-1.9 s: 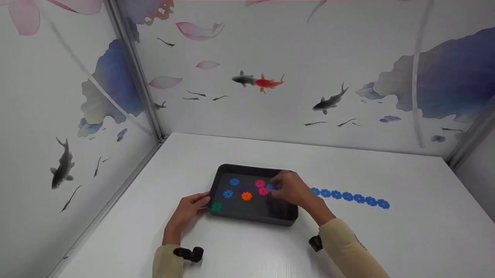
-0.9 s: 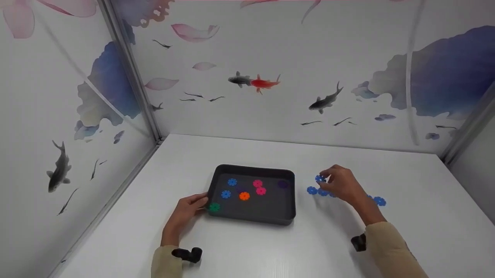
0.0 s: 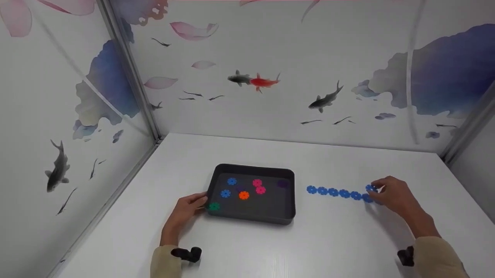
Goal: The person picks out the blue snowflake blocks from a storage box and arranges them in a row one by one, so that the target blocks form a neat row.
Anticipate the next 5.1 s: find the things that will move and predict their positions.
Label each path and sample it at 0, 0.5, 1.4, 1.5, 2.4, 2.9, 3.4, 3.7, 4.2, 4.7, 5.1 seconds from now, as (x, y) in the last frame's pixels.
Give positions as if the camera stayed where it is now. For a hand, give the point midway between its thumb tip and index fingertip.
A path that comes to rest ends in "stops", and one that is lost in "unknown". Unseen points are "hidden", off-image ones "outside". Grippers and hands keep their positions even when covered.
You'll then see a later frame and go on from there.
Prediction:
blue snowflake block: (371, 188) (389, 196) (393, 202) stops
right hand: (371, 191) (391, 198) (372, 182) (361, 176) (278, 170) (249, 179) (236, 185) (231, 188) (228, 192) stops

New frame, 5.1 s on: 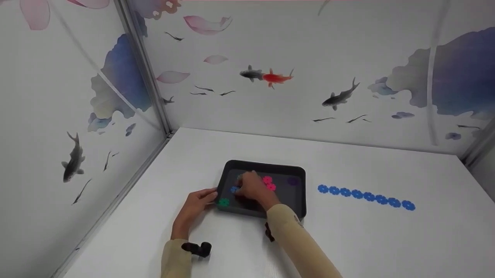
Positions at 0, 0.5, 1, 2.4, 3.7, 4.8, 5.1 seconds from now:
blue snowflake block: (234, 190) (235, 189) (238, 181) (292, 174) (379, 186) (421, 206) (422, 206)
right hand: (239, 189) (241, 189) (242, 182) (296, 177) (381, 189) (425, 210) (424, 210)

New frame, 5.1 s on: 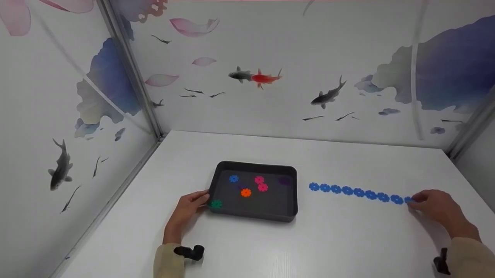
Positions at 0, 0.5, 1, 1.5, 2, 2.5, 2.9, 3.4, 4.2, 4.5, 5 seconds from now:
right hand: (412, 203) (399, 191) (360, 167) (319, 158) (287, 159) (268, 159) (255, 163) (241, 172) (238, 177) stops

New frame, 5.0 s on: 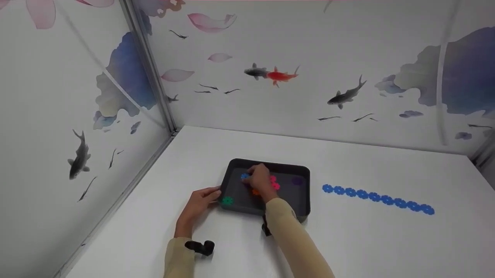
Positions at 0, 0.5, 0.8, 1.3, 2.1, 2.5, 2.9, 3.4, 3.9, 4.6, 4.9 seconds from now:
blue snowflake block: (245, 178) (244, 178) (245, 179) (245, 180) (249, 174) (257, 171) (267, 170) (282, 170) (296, 175) (349, 181) (381, 185)
right hand: (249, 176) (249, 177) (249, 179) (248, 180) (253, 176) (259, 173) (269, 172) (282, 172) (297, 177) (349, 184) (380, 187)

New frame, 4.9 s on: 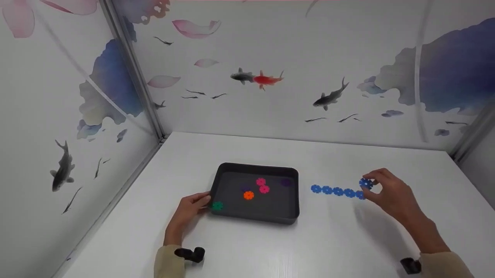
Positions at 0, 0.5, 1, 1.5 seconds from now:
blue snowflake block: (366, 183) (409, 193) (429, 200) (426, 207)
right hand: (365, 185) (407, 196) (429, 203) (427, 207)

